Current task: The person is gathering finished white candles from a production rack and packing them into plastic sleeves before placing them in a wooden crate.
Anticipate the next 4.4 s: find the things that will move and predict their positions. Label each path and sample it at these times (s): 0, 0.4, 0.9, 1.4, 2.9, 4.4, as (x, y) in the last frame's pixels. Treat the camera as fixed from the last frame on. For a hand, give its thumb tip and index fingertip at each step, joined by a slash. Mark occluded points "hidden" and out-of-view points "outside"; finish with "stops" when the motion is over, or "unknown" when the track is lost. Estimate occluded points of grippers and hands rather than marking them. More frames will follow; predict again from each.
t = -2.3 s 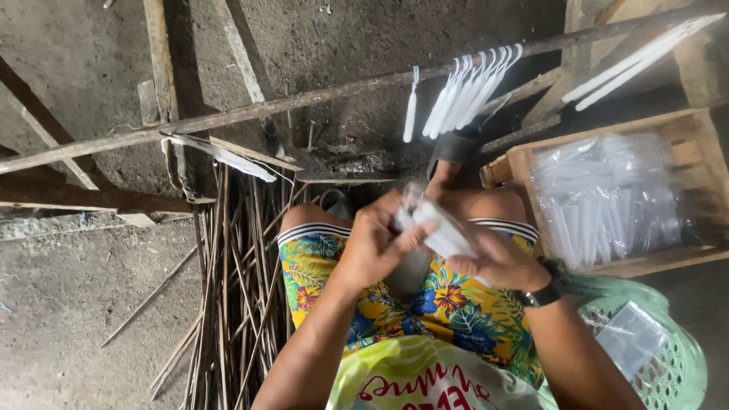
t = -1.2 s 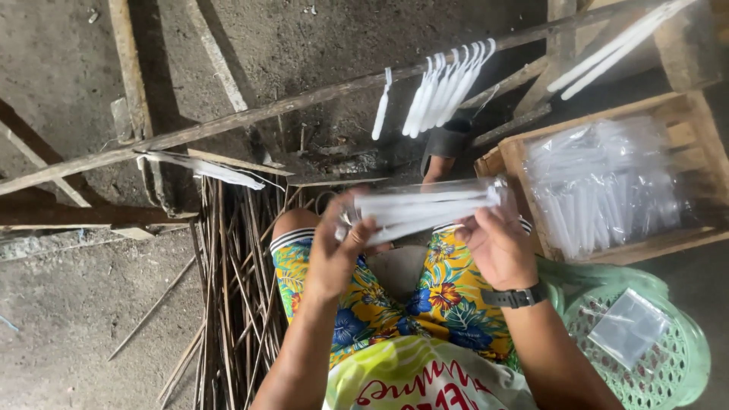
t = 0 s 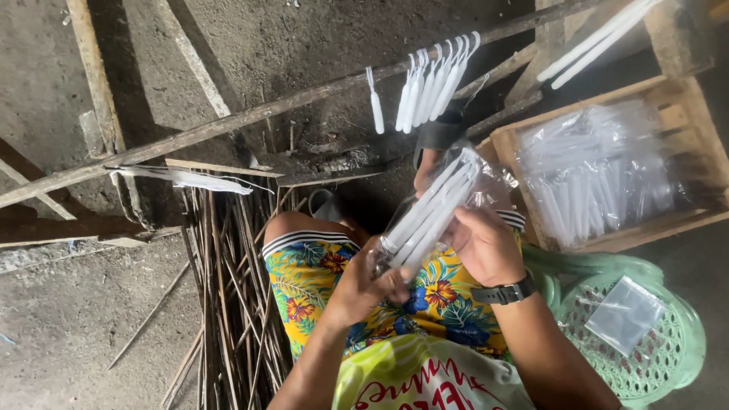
plastic sleeve of white candles: (433, 212) (437, 211) (433, 209) (437, 212) (427, 225) (398, 230)
left hand: (413, 267)/(407, 244) (415, 273)/(407, 269) (409, 274)/(387, 302) (404, 261)/(381, 297) (351, 238)/(376, 241) (327, 245)/(330, 224)
right hand: (457, 205)/(440, 204) (459, 209)/(442, 200) (452, 215)/(429, 199) (457, 220)/(438, 212) (512, 211)/(477, 184) (470, 234)/(450, 212)

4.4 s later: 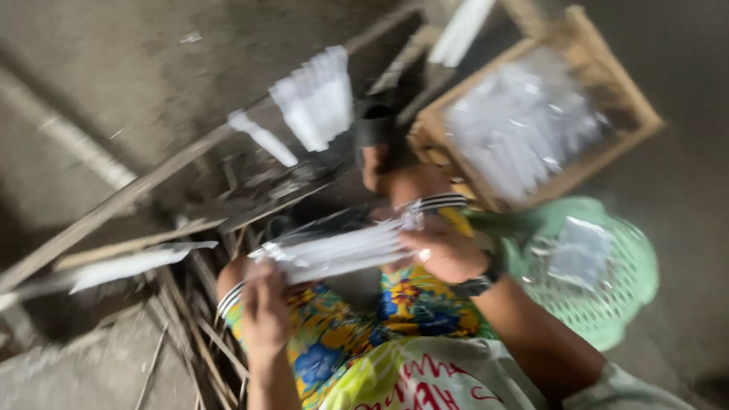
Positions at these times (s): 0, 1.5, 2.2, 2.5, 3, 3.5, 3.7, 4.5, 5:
plastic sleeve of white candles: (339, 248) (529, 151) (528, 162) (528, 162) (528, 162) hidden hidden hidden hidden
clear plastic sleeve: hidden hidden (587, 255) (573, 264) (562, 267) (546, 260) (474, 299) (410, 306) (389, 326)
left hand: (272, 286)/(270, 264) (383, 186)/(386, 195) (371, 204)/(376, 207) (334, 242)/(341, 235) (324, 280)/(336, 263) (380, 286)/(377, 264) (436, 304)/(409, 258) (351, 330)/(347, 296) (344, 305)/(338, 306)
right hand: (400, 236)/(378, 219) (548, 140)/(551, 127) (608, 258)/(611, 262) (581, 268)/(585, 270) (572, 266)/(576, 254) (569, 252)/(561, 254) (470, 263)/(471, 271) (424, 246)/(424, 264) (396, 294)/(377, 293)

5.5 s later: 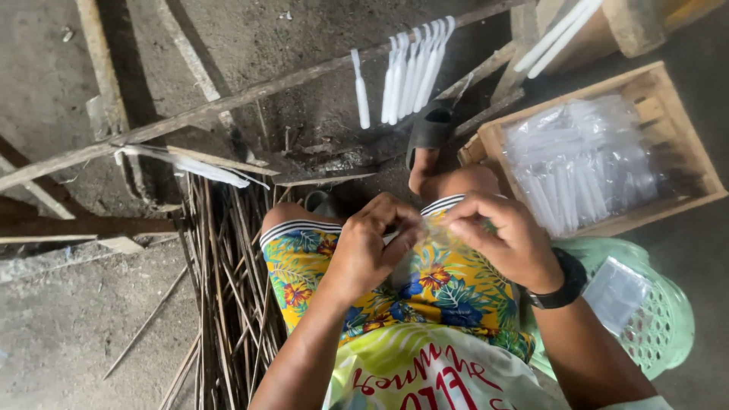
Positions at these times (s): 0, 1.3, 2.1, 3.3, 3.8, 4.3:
bunch of white candles: (387, 88) (386, 88) (388, 84) (291, 156) outside (316, 241)
clear plastic sleeve: (431, 245) (459, 102) (441, 101) (329, 107) (345, 109) (346, 150)
long wooden rod: (273, 87) (317, 92) (316, 90) (341, 57) (329, 33) (280, 93)
left hand: (424, 228)/(418, 216) (390, 79)/(372, 98) (411, 78)/(379, 108) (300, 144)/(300, 140) outside (313, 202)/(308, 189)
right hand: (448, 223)/(439, 221) (466, 53)/(473, 60) (468, 54)/(471, 58) (332, 83)/(341, 79) (357, 51)/(366, 53) (380, 144)/(384, 141)

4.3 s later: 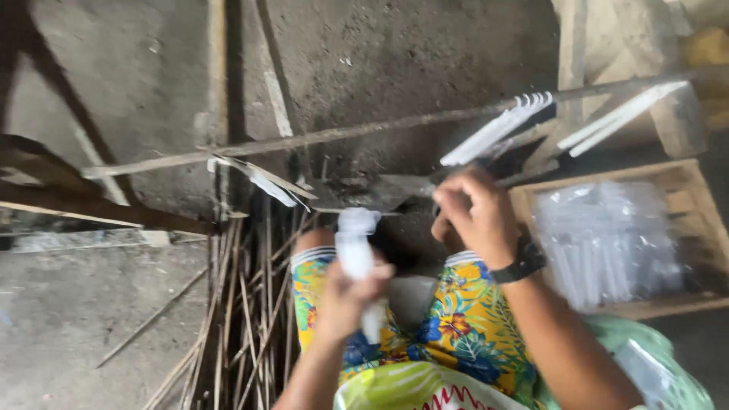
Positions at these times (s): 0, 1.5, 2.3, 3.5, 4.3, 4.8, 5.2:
bunch of white candles: (360, 268) (417, 342) (426, 284) (431, 247) (580, 253) (606, 262) (605, 266)
clear plastic sleeve: (404, 191) (453, 237) (429, 228) (433, 242) (580, 253) (606, 262) (605, 266)
left hand: (369, 232)/(364, 220) (433, 326)/(432, 334) (443, 299)/(440, 303) (426, 257)/(427, 237) (413, 266)/(402, 262) stops
right hand: (439, 192)/(442, 190) (474, 242)/(471, 248) (429, 272)/(422, 270) (441, 261)/(437, 254) (600, 244)/(616, 236) (652, 265)/(654, 261) (680, 402)/outside

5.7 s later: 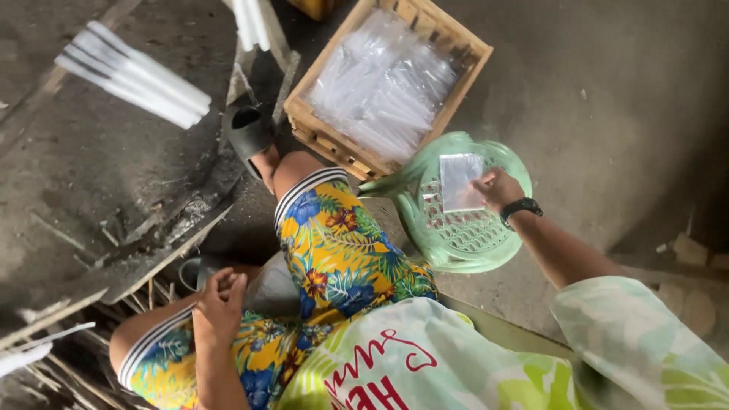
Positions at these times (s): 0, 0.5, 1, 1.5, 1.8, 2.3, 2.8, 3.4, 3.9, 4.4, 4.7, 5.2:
clear plastic sleeve: (461, 182) (473, 172) (490, 189) (492, 187) (496, 182) (504, 199) (431, 204) (317, 269) (271, 292) (292, 297) (273, 313) (287, 295)
stack of clear plastic sleeves: (461, 182) (461, 182) (461, 182) (461, 182) (461, 182) (461, 182) (461, 182) (461, 182) (475, 193) (441, 228) stops
left hand: (241, 280)/(231, 272) (240, 287)/(228, 279) (240, 288)/(228, 279) (237, 291)/(226, 282) (238, 295)/(226, 286) (241, 294)/(228, 285) (244, 286)/(232, 273) (272, 279)/(276, 274) (229, 305)/(239, 304) (247, 305)/(255, 300) (236, 305)/(246, 306) (245, 285)/(240, 273)
right hand: (472, 183)/(477, 191) (493, 172)/(496, 171) (519, 193)/(519, 194) (529, 181)/(522, 177) (532, 185)/(539, 184) (554, 180)/(553, 187) (467, 183)/(468, 168) (408, 206)/(419, 189) (482, 192)/(487, 188) (425, 178)/(419, 161) (286, 313)/(258, 282) (269, 277)/(265, 278)

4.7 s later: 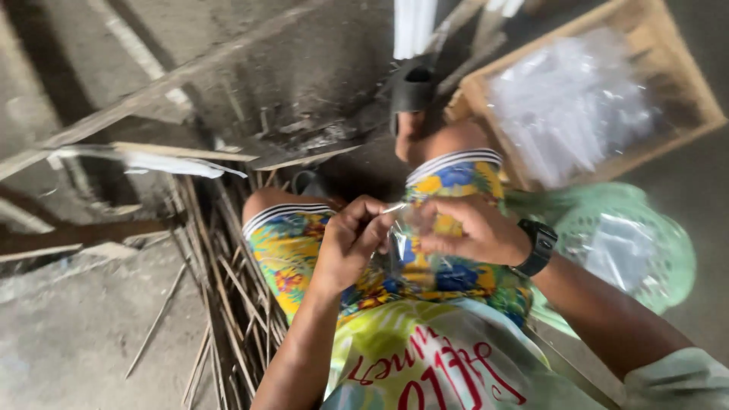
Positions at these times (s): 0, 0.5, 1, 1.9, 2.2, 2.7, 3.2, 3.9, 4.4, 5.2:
bunch of white candles: (413, 23) (413, 23) (413, 23) (273, 137) (264, 140) outside (239, 254) (115, 331) (237, 254) (321, 211)
clear plastic sleeve: (404, 241) (422, 234) (459, 112) (426, 48) (339, 70) (340, 55) (321, 252) (378, 238) (405, 244) (387, 213)
long wooden rod: (182, 74) (182, 74) (182, 74) (237, 1) (268, 5) (283, 3) (285, 170) (48, 266) (182, 282) (182, 282)
left hand: (388, 217)/(392, 222) (401, 205)/(396, 195) (401, 44)/(377, 10) (268, 93)/(278, 99) (257, 114)/(258, 120) outside (288, 237)/(268, 221) (135, 328)/(123, 336) (262, 255)/(245, 261) (351, 225)/(338, 219)
right hand: (425, 246)/(413, 209) (427, 209)/(420, 209) (514, 109)/(519, 105) (437, 12)/(437, 4) (349, 17)/(349, 16) outside (292, 218)/(299, 216) (410, 214)/(399, 204) (407, 223)/(408, 225) (420, 206)/(428, 205)

